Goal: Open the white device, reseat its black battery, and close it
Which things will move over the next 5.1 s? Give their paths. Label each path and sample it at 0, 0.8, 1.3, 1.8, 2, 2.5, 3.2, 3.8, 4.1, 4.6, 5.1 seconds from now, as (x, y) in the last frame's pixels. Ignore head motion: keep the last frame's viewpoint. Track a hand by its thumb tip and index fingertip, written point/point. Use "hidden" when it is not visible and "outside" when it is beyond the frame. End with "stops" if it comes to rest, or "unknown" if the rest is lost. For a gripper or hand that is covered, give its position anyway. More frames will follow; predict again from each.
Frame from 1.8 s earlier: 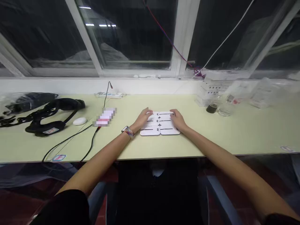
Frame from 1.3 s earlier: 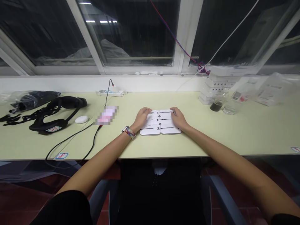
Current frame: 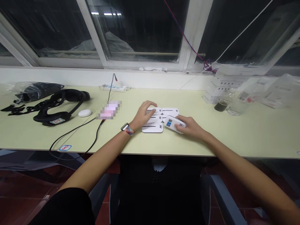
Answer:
white device: (176, 124) (173, 131) stops
white back cover: (176, 124) (173, 130) (175, 133) (175, 134) (175, 134) (175, 133) (176, 134) (175, 132) (179, 128) (196, 127) (189, 125)
left hand: (156, 109)/(157, 108) (173, 138)/(171, 128) (174, 141)/(173, 132) (172, 140)/(172, 131) (173, 140)/(173, 131) (175, 142)/(172, 132) (174, 141)/(172, 131) (175, 140)/(173, 131) (175, 141)/(173, 131) (168, 141)/(168, 126) (168, 141)/(165, 130)
right hand: (175, 125)/(172, 124) (183, 137)/(176, 130) (189, 137)/(179, 135) (186, 137)/(185, 137) (186, 136)/(184, 137) (185, 136)/(183, 138) (187, 139)/(181, 134) (187, 133)/(183, 135) (190, 125)/(186, 127) (201, 128)/(205, 130) (192, 126)/(191, 129)

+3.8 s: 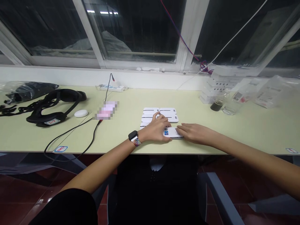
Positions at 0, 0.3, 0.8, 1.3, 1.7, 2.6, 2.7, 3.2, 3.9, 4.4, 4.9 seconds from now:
white back cover: (173, 132) (177, 128) (193, 127) (187, 125) (188, 125) (191, 126) stops
black battery: hidden (173, 132) (173, 132) (173, 132) (168, 133) (173, 135) (173, 129) (186, 130) (189, 132) stops
left hand: (172, 140)/(170, 131) (172, 140)/(171, 131) (166, 141)/(165, 125) (166, 141)/(163, 130) (166, 141)/(163, 131) (166, 142)/(166, 130) (166, 141)/(166, 129) (164, 142)/(162, 130) stops
right hand: (185, 132)/(180, 135) (187, 124)/(183, 126) (198, 127)/(202, 129) (189, 126)/(188, 129) (168, 132)/(167, 135) (169, 132)/(169, 133) (172, 131)/(170, 132) (191, 133)/(192, 123) (193, 135)/(194, 125) stops

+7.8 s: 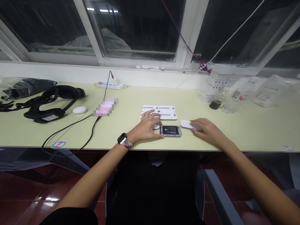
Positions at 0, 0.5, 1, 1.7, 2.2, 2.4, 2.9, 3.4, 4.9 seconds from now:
white device: (171, 131) (171, 131) (170, 131) (170, 132) (171, 133) (172, 135) (173, 136) (173, 138) (166, 103)
white back cover: (189, 124) (172, 131) (170, 130) (170, 131) (171, 132) (172, 134) (173, 138) (172, 139) hidden
left hand: (164, 139)/(161, 128) (164, 140)/(161, 128) (164, 139)/(161, 128) (165, 135)/(161, 129) (165, 137)/(161, 128) (164, 139)/(162, 129) (166, 139)/(163, 135) (166, 134)/(164, 138) (162, 119)/(163, 115)
right hand: (193, 128)/(191, 126) (172, 125)/(171, 127) (171, 125)/(169, 127) (169, 125)/(170, 129) (176, 139)/(177, 131) (177, 141)/(181, 136) (177, 141)/(180, 137) (178, 135)/(180, 140) (168, 105)/(165, 103)

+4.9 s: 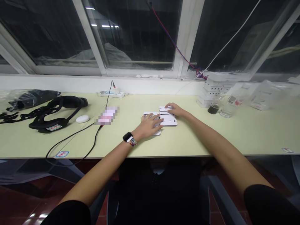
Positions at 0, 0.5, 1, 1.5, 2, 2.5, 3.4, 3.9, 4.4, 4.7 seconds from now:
white device: (167, 109) (167, 111) (167, 111) (167, 113) (168, 117) stops
white device: (169, 122) (169, 122) (169, 122) (169, 125) (170, 130) (171, 130) (178, 139) (174, 139) stops
white device: (168, 116) (168, 116) (167, 117) (168, 120) (168, 124) stops
left hand: (163, 125)/(164, 120) (160, 123)/(159, 116) (158, 123)/(158, 117) stops
right hand: (168, 110)/(165, 109) (166, 111)/(164, 107) (164, 111)/(162, 108) (165, 114)/(162, 112) (165, 118)/(162, 115) (166, 118)/(162, 116) (182, 141)/(178, 138) (175, 136)/(172, 133) (184, 144)/(178, 145) (185, 144)/(179, 144)

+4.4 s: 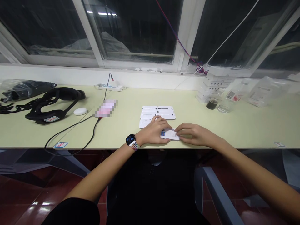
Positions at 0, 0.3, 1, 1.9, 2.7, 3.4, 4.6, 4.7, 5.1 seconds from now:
left hand: (170, 140)/(173, 132) (170, 141)/(175, 126) (164, 139)/(171, 121) (166, 140)/(168, 127) (166, 141)/(170, 126) (167, 142)/(171, 127) (165, 140)/(171, 128) (165, 139)/(171, 128) (167, 142)/(171, 128)
right hand: (181, 138)/(175, 138) (182, 138)/(177, 138) (181, 136)/(179, 139) (182, 137)/(175, 137) (180, 139)/(173, 132) (179, 141)/(174, 134) (174, 136)/(170, 136) (174, 136)/(170, 136) (174, 141)/(171, 133)

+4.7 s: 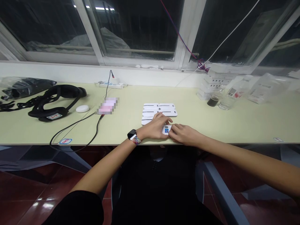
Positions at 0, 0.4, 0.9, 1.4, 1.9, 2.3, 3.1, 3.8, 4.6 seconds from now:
white back cover: (169, 130) (171, 131) (173, 128) (185, 120) (193, 120) stops
black battery: hidden hidden hidden (172, 130) (172, 130) (169, 130) (172, 131) (180, 125) (187, 128)
left hand: (167, 136)/(172, 125) (169, 138)/(173, 124) (170, 138)/(173, 124) (170, 138)/(172, 119) (167, 137)/(169, 122) (165, 137)/(167, 121) stops
right hand: (175, 132)/(172, 132) (176, 137)/(173, 130) (180, 135)/(175, 126) (190, 118)/(192, 123) (199, 119)/(198, 117) (173, 131)/(173, 133) (166, 132)/(168, 131) (184, 126)/(184, 121) (193, 132)/(196, 123)

